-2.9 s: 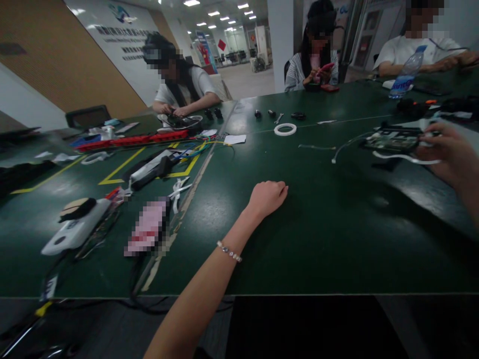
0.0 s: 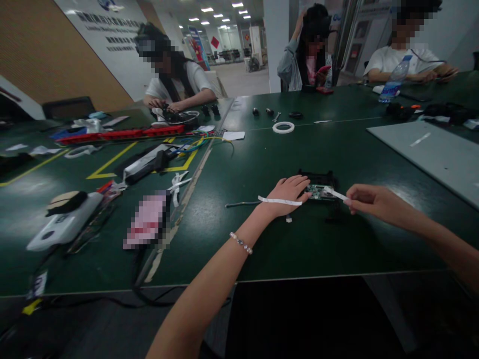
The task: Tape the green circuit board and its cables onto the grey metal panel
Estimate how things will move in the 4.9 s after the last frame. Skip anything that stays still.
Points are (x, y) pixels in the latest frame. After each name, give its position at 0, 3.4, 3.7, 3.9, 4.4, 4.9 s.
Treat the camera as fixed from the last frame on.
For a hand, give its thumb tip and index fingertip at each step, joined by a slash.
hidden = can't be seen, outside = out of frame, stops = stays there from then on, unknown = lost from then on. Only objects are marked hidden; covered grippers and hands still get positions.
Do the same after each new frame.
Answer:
green circuit board in black bracket with cables: (319, 192) (319, 189) (319, 189) (319, 189) (322, 192) (314, 178)
grey metal panel: (438, 155) (438, 155) (431, 144) (430, 149) (409, 159) (367, 171)
white tape strip: (280, 201) (279, 204) (277, 202) (275, 201) (278, 203) (270, 196)
white tape strip: (337, 194) (291, 197) (288, 194) (288, 193) (289, 195) (279, 187)
white tape strip: (421, 140) hidden hidden (426, 129) (377, 142) (345, 142)
left hand: (311, 194)/(312, 182) (311, 200)/(313, 187) (310, 200)/(313, 185) (310, 202)/(312, 186) (315, 204)/(316, 186) (306, 192)/(307, 176)

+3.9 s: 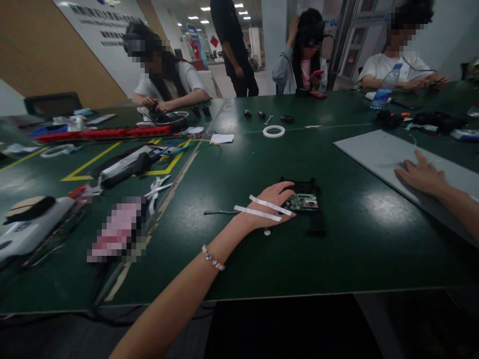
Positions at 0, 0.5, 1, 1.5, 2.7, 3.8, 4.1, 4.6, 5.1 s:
green circuit board in black bracket with cables: (302, 202) (306, 205) (297, 191) (297, 196) (298, 196) stops
grey metal panel: (408, 175) (385, 183) (345, 191) (320, 204) (294, 207) stops
white tape strip: (257, 213) (259, 216) (250, 209) (252, 210) (250, 207) (265, 224) (264, 222) (258, 216) (257, 197)
white tape strip: (271, 205) (271, 208) (261, 199) (264, 201) (262, 197) (278, 215) (276, 211) (266, 204) (263, 181)
white tape strip: (414, 141) (364, 153) (328, 155) (346, 138) (360, 145) (311, 209) (309, 207) (305, 198) (304, 166)
left hand: (293, 216)/(296, 198) (298, 218)/(300, 199) (289, 205)/(291, 188) (289, 209)/(291, 191) (286, 207)/(289, 193) (305, 210)/(315, 200) (305, 211)/(310, 199) (292, 196)/(298, 194) (284, 170)/(289, 165)
right hand: (396, 169)/(403, 165) (360, 179)/(358, 166) (331, 192)/(323, 167) (336, 173)/(341, 146) (345, 177)/(349, 156) (319, 205)/(312, 192) (320, 205)/(311, 191) (322, 202)/(313, 198) (321, 177)/(315, 173)

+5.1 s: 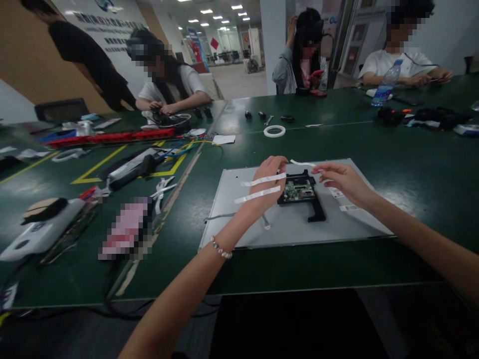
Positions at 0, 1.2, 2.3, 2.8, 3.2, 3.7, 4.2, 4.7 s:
white tape strip: (258, 194) (275, 186) (280, 184) (282, 186) (282, 187) (290, 190) (298, 196) (275, 170)
white tape strip: (264, 179) (284, 176) (290, 176) (292, 179) (292, 179) (302, 178) (309, 184) (317, 204)
white tape strip: (302, 164) (309, 173) (311, 180) (313, 183) (313, 185) (310, 182) (308, 180) (304, 177)
left hand: (284, 169)/(289, 163) (301, 173)/(301, 165) (300, 181)/(303, 177) (302, 183)/(304, 177) (301, 182)/(304, 176) (310, 174)/(311, 170) (311, 176)/(311, 174) (311, 174)/(313, 179)
right hand: (321, 174)/(315, 171) (315, 183)/(313, 176) (323, 186)/(316, 186) (322, 195)/(316, 195) (329, 192)/(325, 194) (321, 184)/(317, 188) (325, 187)/(328, 194) (332, 199)/(338, 207)

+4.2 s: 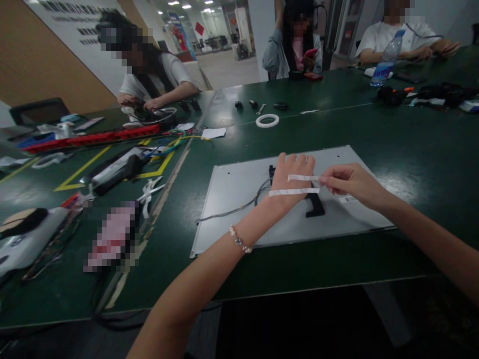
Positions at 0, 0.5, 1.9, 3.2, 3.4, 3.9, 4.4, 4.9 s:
white tape strip: (293, 191) (266, 165) (294, 193) (307, 180) (310, 178) (264, 189) (266, 193) (265, 197)
white tape strip: (305, 178) (315, 199) (314, 201) (308, 207) stops
left hand: (307, 169)/(307, 167) (306, 167)/(309, 173) (297, 216)/(299, 217) (262, 199)/(260, 195) (259, 198)/(257, 199) (254, 184)/(258, 183) (258, 188)/(262, 187) (253, 185)/(258, 184)
right hand: (322, 181)/(326, 188) (330, 193)/(337, 201) (319, 212)/(305, 195) (322, 183)/(313, 178) (306, 181)/(299, 177) (271, 201)/(268, 200) (271, 208)/(267, 208) (275, 222)/(273, 220)

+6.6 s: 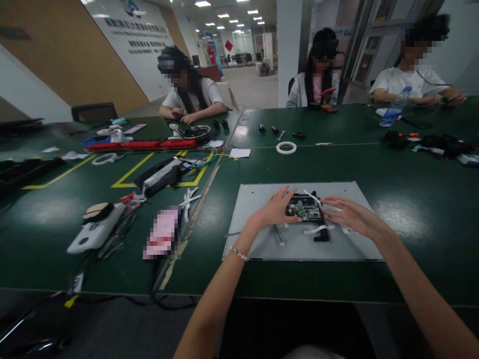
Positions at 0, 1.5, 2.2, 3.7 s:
green circuit board in black bracket with cables: (305, 209) (309, 208) (292, 185) (305, 205)
white tape strip: (317, 229) (325, 228) (315, 196) (323, 222)
white tape strip: (314, 196) (320, 190) (338, 202) (336, 200)
left hand: (299, 223)/(296, 190) (304, 224)/(301, 193) (292, 202)/(278, 175) (301, 221)/(296, 191)
right hand: (336, 203)/(327, 199) (334, 201)/(332, 205) (351, 208)/(361, 213) (343, 207)/(345, 202)

